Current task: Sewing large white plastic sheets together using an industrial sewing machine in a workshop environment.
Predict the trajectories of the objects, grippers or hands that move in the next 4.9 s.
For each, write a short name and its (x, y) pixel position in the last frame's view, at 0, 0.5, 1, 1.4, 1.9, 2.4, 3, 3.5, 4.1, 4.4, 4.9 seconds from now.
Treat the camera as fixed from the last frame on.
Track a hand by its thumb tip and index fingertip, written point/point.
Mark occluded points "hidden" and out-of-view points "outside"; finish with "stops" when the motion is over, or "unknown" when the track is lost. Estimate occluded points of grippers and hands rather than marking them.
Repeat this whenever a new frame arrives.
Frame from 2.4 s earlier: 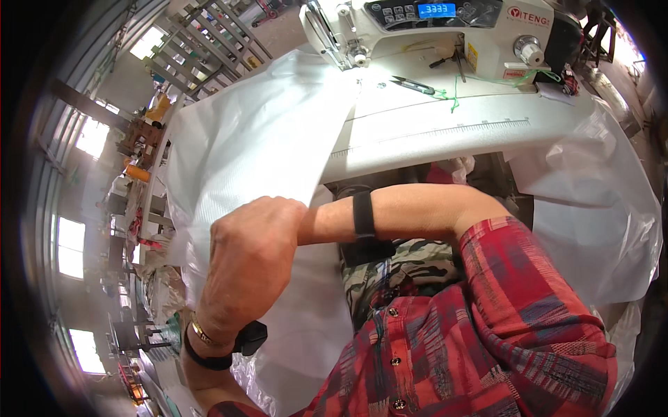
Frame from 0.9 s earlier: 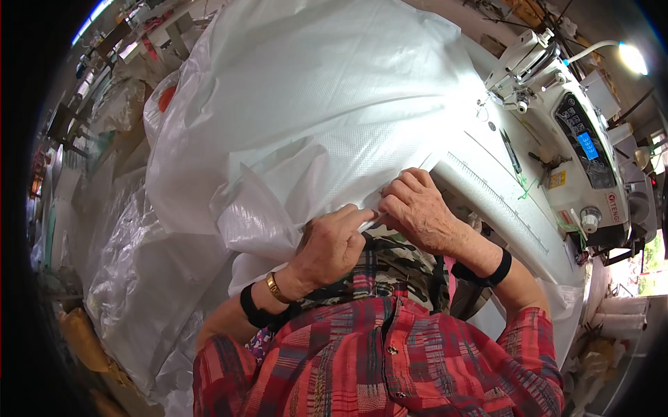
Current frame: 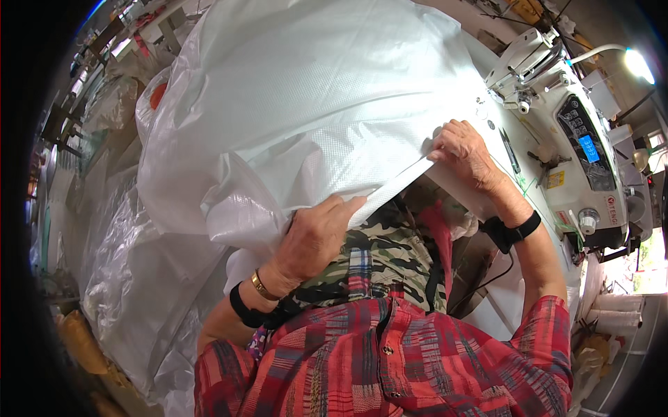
large white plastic sheet with clear liner: (303, 117) (323, 118) (338, 102) (347, 86) (341, 79) (327, 88) (324, 88) (378, 133) (365, 122) (372, 131) (365, 138)
left hand: (343, 223)/(361, 196) (379, 249)/(382, 242) (409, 227)/(401, 224) (444, 168)/(437, 165) (459, 137)/(459, 129) (400, 156)/(405, 99) unknown
right hand: (430, 156)/(439, 149) (452, 128)/(468, 120) (455, 130)/(468, 126) (459, 127)/(466, 127) (468, 123)/(468, 123) (463, 148)/(467, 139) (352, 227)/(343, 229) (479, 274)/(468, 275) (466, 144)/(452, 140) (428, 124)/(422, 135) (421, 273)/(403, 282)

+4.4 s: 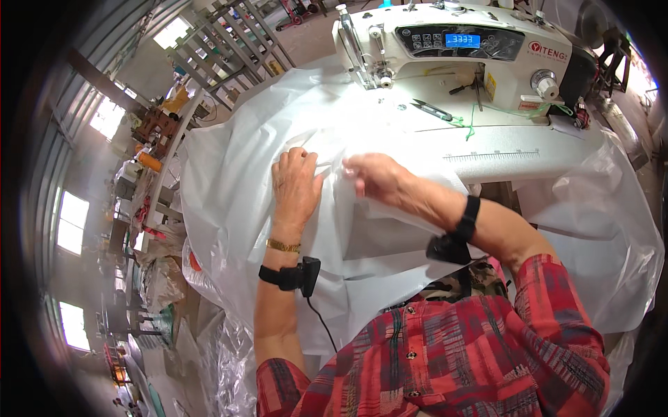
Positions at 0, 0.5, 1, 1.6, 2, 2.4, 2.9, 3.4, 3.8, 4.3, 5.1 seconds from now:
large white plastic sheet with clear liner: (318, 198) (311, 210) (309, 229) (315, 222) (324, 219) (325, 198) (324, 208) (319, 216) (317, 216) (318, 218) (309, 222)
left hand: (319, 179)/(315, 156) (378, 265)/(375, 260) (345, 294)/(339, 288) (316, 330)/(302, 314) (304, 176)/(296, 156) (331, 176)/(319, 180) (397, 259)/(385, 262) (392, 263)/(393, 260) (380, 255)/(386, 256) (391, 266)/(383, 261) (370, 264)/(376, 274)
right hand: (344, 162)/(348, 172) (411, 270)/(405, 285) (451, 213)/(434, 233) (433, 244)/(424, 247) (424, 208)/(419, 186) (424, 237)/(442, 234) (412, 293)/(429, 283) (414, 297)/(417, 288) (385, 322)/(381, 301) (388, 327)/(373, 315) (400, 272)/(406, 279)

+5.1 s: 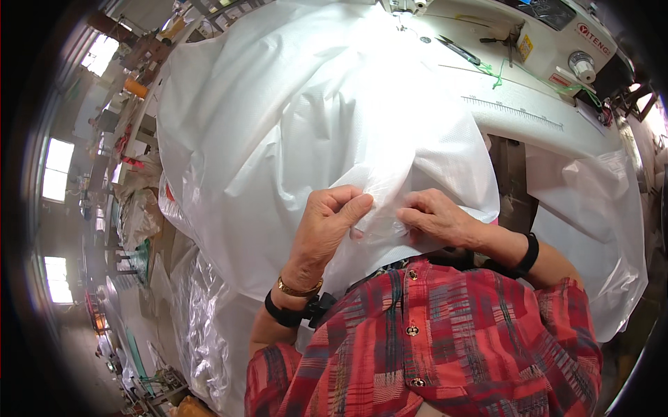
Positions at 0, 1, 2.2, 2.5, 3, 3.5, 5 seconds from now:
large white plastic sheet with clear liner: (303, 141) (300, 138) (275, 131) (272, 78) (267, 130) (265, 164) (268, 138)
left hand: (370, 197)/(374, 210) (378, 206)/(379, 211) (312, 189)/(314, 191) (295, 168)/(304, 165) (341, 225)/(343, 225) (352, 232)/(356, 238) (349, 222)/(348, 197)
right hand: (399, 213)/(403, 224) (478, 206)/(483, 206) (389, 177)/(392, 155) (228, 211)/(217, 204) (379, 193)/(384, 183) (369, 222)/(362, 215) (383, 135)/(388, 111)

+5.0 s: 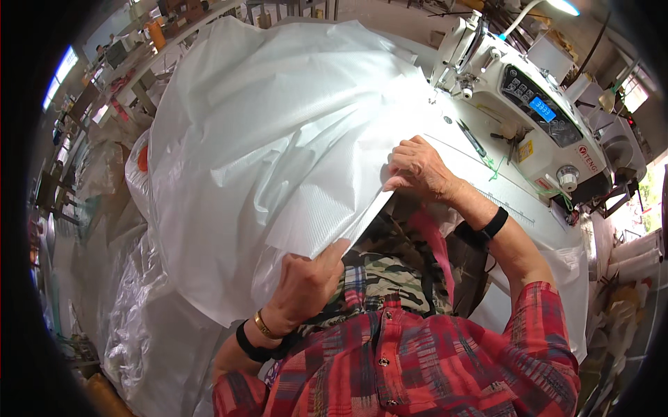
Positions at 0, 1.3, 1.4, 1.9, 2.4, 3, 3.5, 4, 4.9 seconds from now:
large white plastic sheet with clear liner: (282, 156) (322, 113) (321, 108) (310, 107) (304, 116) (300, 110) (297, 113) (291, 111) (289, 122)
left hand: (337, 264)/(345, 241) (367, 213)/(369, 212) (375, 201)/(376, 200) (398, 151)/(392, 153) (414, 150)/(409, 150) (410, 131)/(409, 120) (390, 116)/(391, 89) (394, 105)/(401, 82) (418, 134)/(417, 126)
right hand: (385, 193)/(396, 173) (402, 142)/(414, 132) (401, 144)/(413, 131) (411, 139)/(414, 127) (423, 134)/(417, 127) (420, 131)/(416, 126) (418, 139)/(416, 133) (419, 133)/(420, 124) (430, 134)/(423, 128)

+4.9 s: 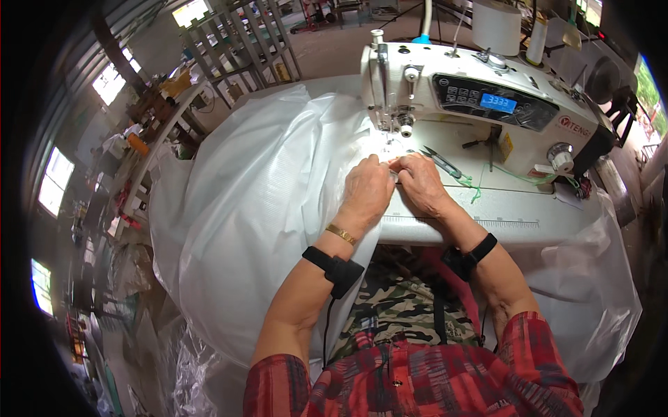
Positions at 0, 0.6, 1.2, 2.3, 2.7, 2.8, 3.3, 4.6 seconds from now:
large white plastic sheet with clear liner: (266, 214) (267, 201) (268, 203) (269, 249) (267, 255) (265, 248) (269, 251) (271, 281)
left hand: (388, 178)/(385, 170) (382, 169)/(379, 170) (382, 180)/(382, 174) (397, 261)/(384, 222) (311, 315)/(292, 291) (263, 287)/(269, 277) (235, 251)/(228, 234) (336, 326)/(332, 321)
right hand: (400, 173)/(392, 169) (399, 140)/(400, 141) (398, 132)/(394, 139) (405, 132)/(405, 141) (367, 258)/(365, 247) (355, 301)/(353, 287) (348, 304)/(348, 298) (349, 324)/(355, 308)

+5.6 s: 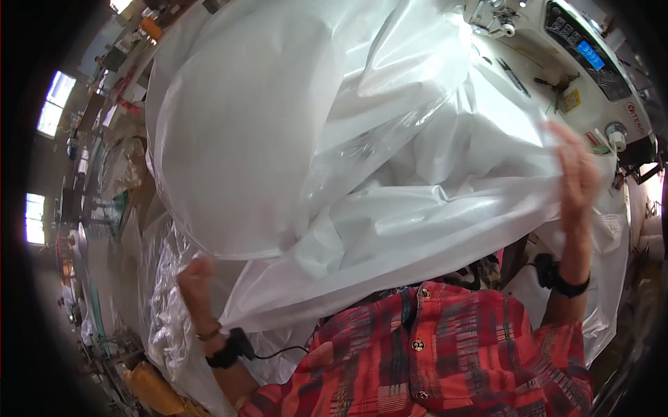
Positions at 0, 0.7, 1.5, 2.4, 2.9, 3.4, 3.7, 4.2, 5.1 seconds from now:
large white plastic sheet with clear liner: (324, 156) (293, 110) (306, 71) (317, 66) (295, 91) (290, 87) (293, 88) (277, 90) (301, 113)
left hand: (206, 269)/(208, 272) (396, 178)/(401, 169) (242, 106)/(237, 98) (301, 150)/(283, 126) (317, 230)/(322, 220) (262, 210)/(272, 203) (280, 213)/(286, 212) (319, 64)/(319, 51) (369, 260)/(364, 250)
right hand: (553, 158)/(545, 138) (314, 58)/(308, 74) (378, 82)/(370, 66) (332, 80)/(345, 59) (443, 156)/(448, 150) (409, 211)/(397, 202) (404, 211)/(403, 209) (441, 203)/(452, 202) (388, 206)/(385, 207)

